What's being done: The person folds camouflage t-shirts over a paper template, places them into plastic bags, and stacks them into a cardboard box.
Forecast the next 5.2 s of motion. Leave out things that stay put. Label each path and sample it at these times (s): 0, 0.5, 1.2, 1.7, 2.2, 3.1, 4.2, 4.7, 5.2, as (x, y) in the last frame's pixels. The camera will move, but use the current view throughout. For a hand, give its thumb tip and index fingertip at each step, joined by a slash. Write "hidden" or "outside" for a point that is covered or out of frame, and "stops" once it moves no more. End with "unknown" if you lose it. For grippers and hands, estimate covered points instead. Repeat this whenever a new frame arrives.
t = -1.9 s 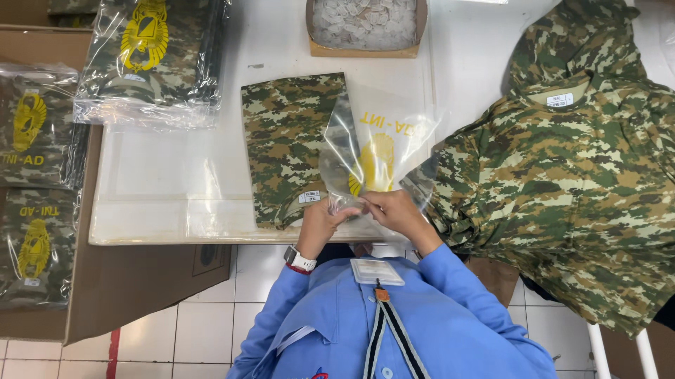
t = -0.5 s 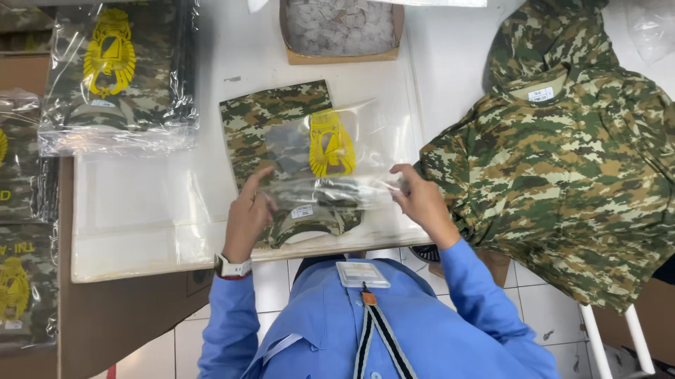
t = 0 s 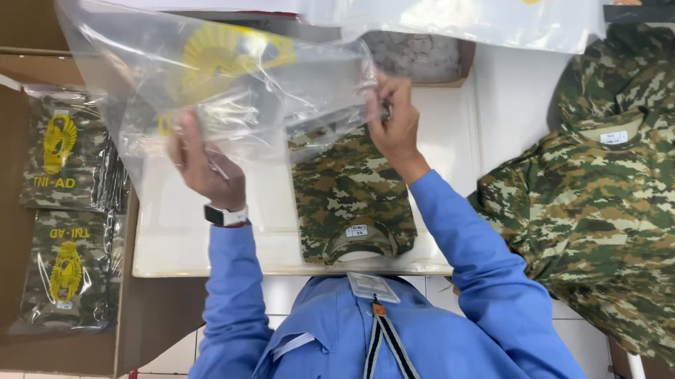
clear plastic bag with yellow emblem: (216, 84) (311, 73) (343, 86) (351, 89) (353, 94) (355, 94) (339, 98) (352, 98) (361, 148)
left hand: (205, 142)/(194, 115) (291, 117)/(281, 119) (312, 124)/(313, 117) (315, 127)/(315, 123) (314, 126)/(311, 122) (314, 123)/(308, 118) (306, 151)/(305, 137) (306, 145)/(297, 133) (297, 209)/(295, 214)
right hand: (371, 95)/(381, 99) (385, 101)/(390, 97) (418, 127)/(412, 132) (418, 126)/(412, 129) (425, 130)/(420, 129) (415, 166)/(419, 147) (346, 166)/(332, 154) (416, 146)/(419, 155) (411, 229)/(417, 228)

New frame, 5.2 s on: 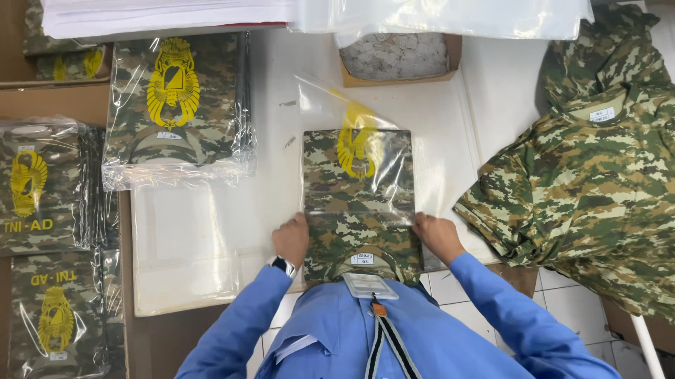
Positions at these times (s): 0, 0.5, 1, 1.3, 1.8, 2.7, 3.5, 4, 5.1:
clear plastic bag with yellow emblem: (356, 153) (362, 189) (365, 173) (365, 170) (367, 176) (366, 179) (329, 177) (189, 106) (174, 100)
folded camouflage t-shirt: (359, 205) (363, 183) (365, 169) (368, 166) (372, 173) (368, 178) (324, 176) (183, 104) (174, 100)
left hand: (300, 223)/(298, 228) (296, 253)/(294, 261) (381, 250)/(375, 215) (417, 222)/(422, 206) (417, 223)/(423, 206) (378, 263)/(382, 248) (272, 246)/(275, 244) (209, 258)/(212, 251) (174, 253)/(175, 244)
right hand: (416, 228)/(423, 226) (421, 266)/(429, 269) (425, 246)/(442, 229) (427, 239)/(435, 236) (438, 256)/(441, 257) (431, 213)/(434, 204) (373, 203)/(377, 185) (235, 125)/(241, 108) (246, 102)/(266, 104)

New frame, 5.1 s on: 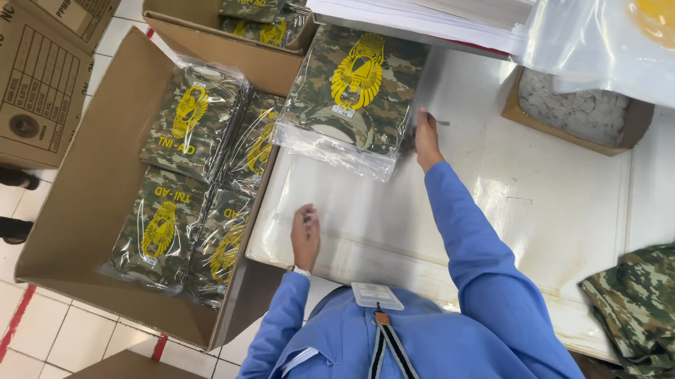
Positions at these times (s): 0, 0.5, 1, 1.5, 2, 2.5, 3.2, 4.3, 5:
clear plastic bag with yellow emblem: (356, 84) (357, 86) (365, 88) (375, 117) (379, 207) (349, 218) (183, 189) (226, 136) (249, 139)
folded camouflage t-shirt: (356, 84) (357, 86) (365, 88) (375, 117) (379, 207) (349, 218) (182, 186) (225, 134) (248, 139)
stack of bagged camouflage t-shirts: (351, 93) (351, 91) (360, 93) (372, 121) (377, 212) (345, 225) (180, 192) (223, 136) (246, 139)
left hand: (309, 213)/(310, 206) (309, 70)/(292, 84) (333, 47)/(313, 73) (341, 85)/(321, 106) (337, 205)/(321, 210) (291, 225)/(282, 228) (128, 181)/(135, 193) (191, 146)/(192, 153) (280, 149)/(284, 147)
right hand: (422, 106)/(428, 114) (424, 75)/(424, 99) (400, 54)/(406, 78) (408, 91)/(416, 108) (414, 197)/(421, 202) (380, 209)/(389, 209) (208, 179)/(224, 181) (233, 120)/(267, 121) (206, 132)/(195, 135)

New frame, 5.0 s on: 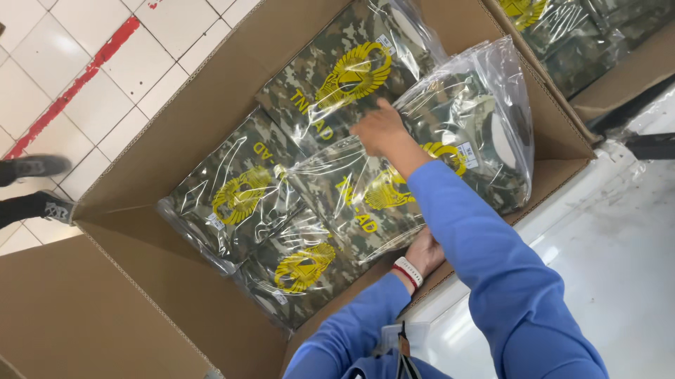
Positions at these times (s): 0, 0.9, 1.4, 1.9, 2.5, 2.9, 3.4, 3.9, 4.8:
clear plastic bag with yellow emblem: (411, 174) (432, 163) (427, 168) (431, 177) stops
folded camouflage t-shirt: (411, 174) (432, 163) (427, 168) (429, 179) stops
stack of bagged camouflage t-shirts: (411, 177) (430, 165) (424, 168) (425, 179) stops
left hand: (442, 213)/(448, 213) (327, 189)/(345, 196) (345, 190)/(340, 197) (350, 187)/(340, 193) (438, 308)/(437, 278) outside outside outside outside
right hand: (373, 145)/(353, 131) (385, 138)/(376, 137) (418, 133)/(439, 116) (478, 262)/(492, 238) outside outside outside outside outside

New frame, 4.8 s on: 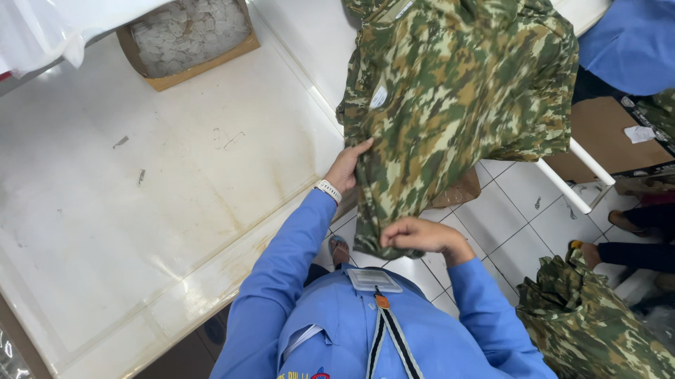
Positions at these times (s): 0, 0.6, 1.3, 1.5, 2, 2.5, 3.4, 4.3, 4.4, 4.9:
loose camouflage t-shirt: (432, 126) (272, 204) (262, 143) (288, 126) (221, 188) (211, 200) (229, 218) (203, 208) stops
left hand: (369, 140)/(374, 142) (158, 235)/(154, 232) (10, 226)/(32, 195) outside (105, 252)/(89, 243) (97, 335)/(96, 333) (110, 301)/(77, 303) (121, 267)/(92, 262) (132, 296)/(101, 295) (104, 362)/(77, 368)
right hand: (387, 243)/(382, 252) (319, 201)/(315, 154) (324, 113)/(323, 102) (310, 166)/(341, 188) (267, 243)/(253, 236) (327, 173)/(334, 167) (284, 139)/(285, 131) (239, 132)/(244, 107) (255, 145)/(261, 120) (22, 65)/outside

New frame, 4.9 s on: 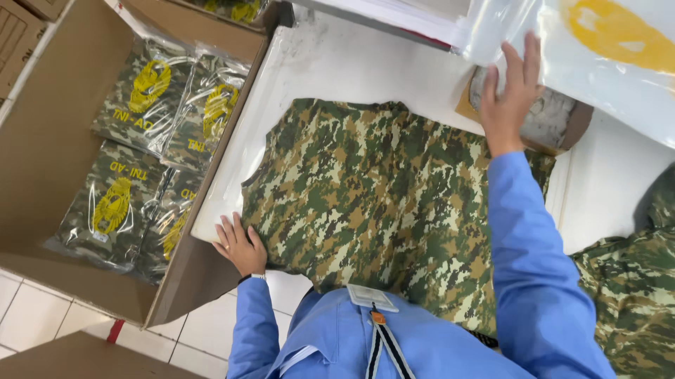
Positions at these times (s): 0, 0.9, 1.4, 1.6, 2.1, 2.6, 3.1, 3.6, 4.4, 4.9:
white paper sheet: hidden outside (358, 32) (354, 188) (378, 242) (394, 242) (373, 205) (344, 188) (328, 189) (330, 197)
left hand: (250, 228)/(236, 213) (249, 227)/(235, 210) (233, 202)/(247, 187) (257, 212)/(266, 199) (304, 255)/(297, 226) (269, 226)/(261, 208) (247, 225)/(232, 207) (245, 226)/(231, 205) (284, 224)/(263, 199) (302, 117)/(295, 106)
right hand: (497, 68)/(503, 46) outside (415, 114)/(401, 101) (398, 241)/(383, 233) (447, 258)/(452, 249) (465, 265)/(467, 258) (436, 227)/(439, 220) (402, 206)/(404, 199) (393, 196)/(403, 198) (512, 168)/(521, 158)

